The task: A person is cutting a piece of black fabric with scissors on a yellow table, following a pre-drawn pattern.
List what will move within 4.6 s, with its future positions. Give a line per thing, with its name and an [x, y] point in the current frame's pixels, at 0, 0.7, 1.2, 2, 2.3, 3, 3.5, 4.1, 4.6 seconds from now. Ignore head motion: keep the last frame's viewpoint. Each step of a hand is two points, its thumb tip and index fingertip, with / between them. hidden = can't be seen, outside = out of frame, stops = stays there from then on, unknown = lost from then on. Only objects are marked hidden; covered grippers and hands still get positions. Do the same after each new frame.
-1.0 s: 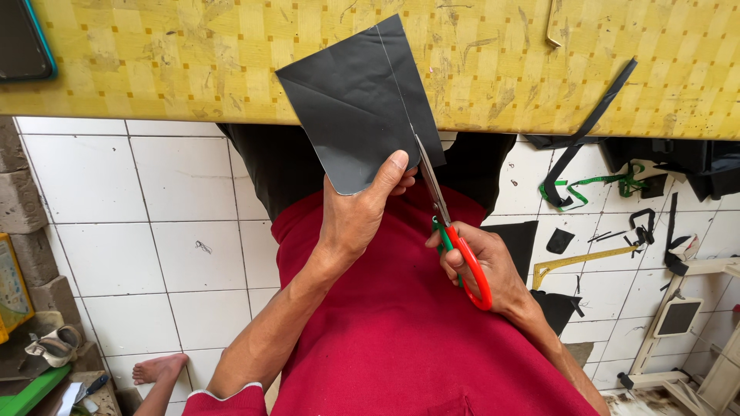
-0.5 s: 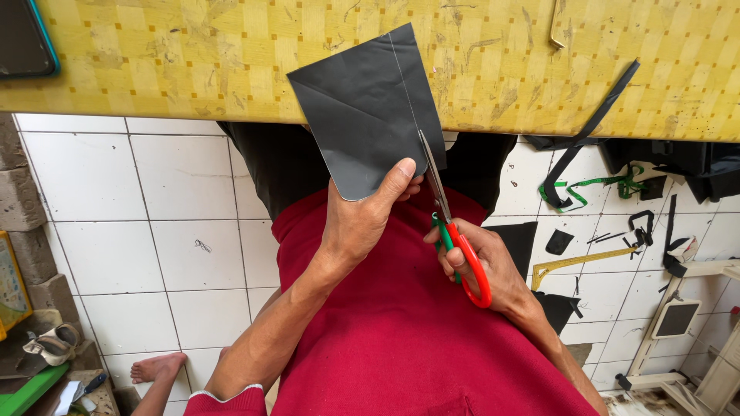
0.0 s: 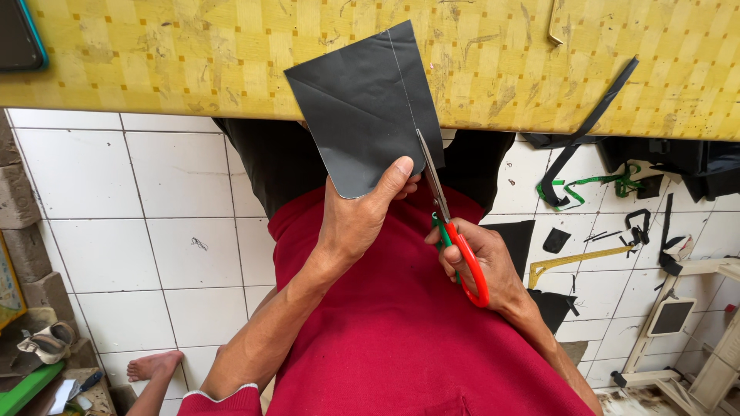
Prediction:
black fabric piece: [364, 109] [365, 111] [368, 112] [370, 115] [373, 119] [371, 123] [374, 128] [377, 129] [377, 133]
red and green handled scissors: [447, 225] [446, 221] [447, 217] [444, 213] [444, 210] [443, 204] [442, 202] stops
left hand: [415, 159]/[412, 162] [418, 161]/[417, 164] [419, 161]/[417, 166] [420, 167]/[418, 170] [419, 173]/[417, 178] [419, 175]/[415, 182] [420, 179]/[417, 186] [422, 181]/[421, 188] [421, 185]/[420, 195]
right hand: [445, 251]/[431, 247] [443, 246]/[428, 241] [441, 242]/[429, 238] [438, 237]/[425, 233] [440, 233]/[423, 228] [438, 226]/[421, 226] [436, 225]/[421, 223] [435, 223]/[422, 228] [433, 219]/[426, 232]

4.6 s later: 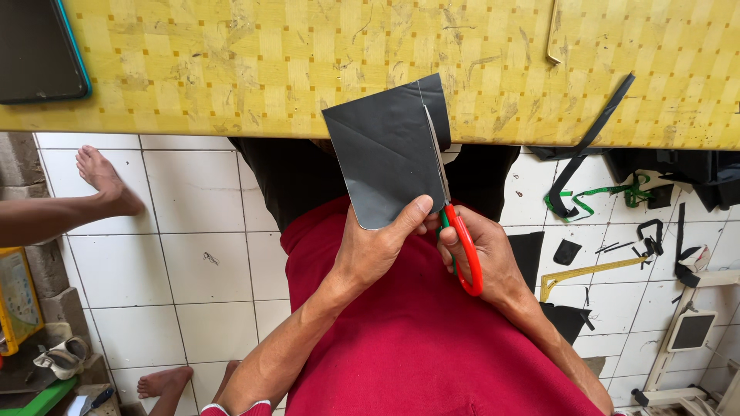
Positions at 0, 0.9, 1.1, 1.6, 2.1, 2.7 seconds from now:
black fabric piece: [386, 149] [387, 154] [387, 156] [387, 157] [388, 160] [351, 96]
red and green handled scissors: [449, 208] [450, 205] [450, 200] [449, 200] [451, 197] [499, 193]
left hand: [428, 198]/[428, 207] [428, 206]/[425, 209] [430, 208]/[426, 212] [428, 209]/[424, 213] [431, 209]/[429, 211] [422, 150]/[422, 174]
right hand: [440, 230]/[434, 243] [443, 222]/[437, 241] [442, 221]/[439, 239] [443, 218]/[438, 237] [444, 212]/[439, 235] [488, 216]/[475, 211]

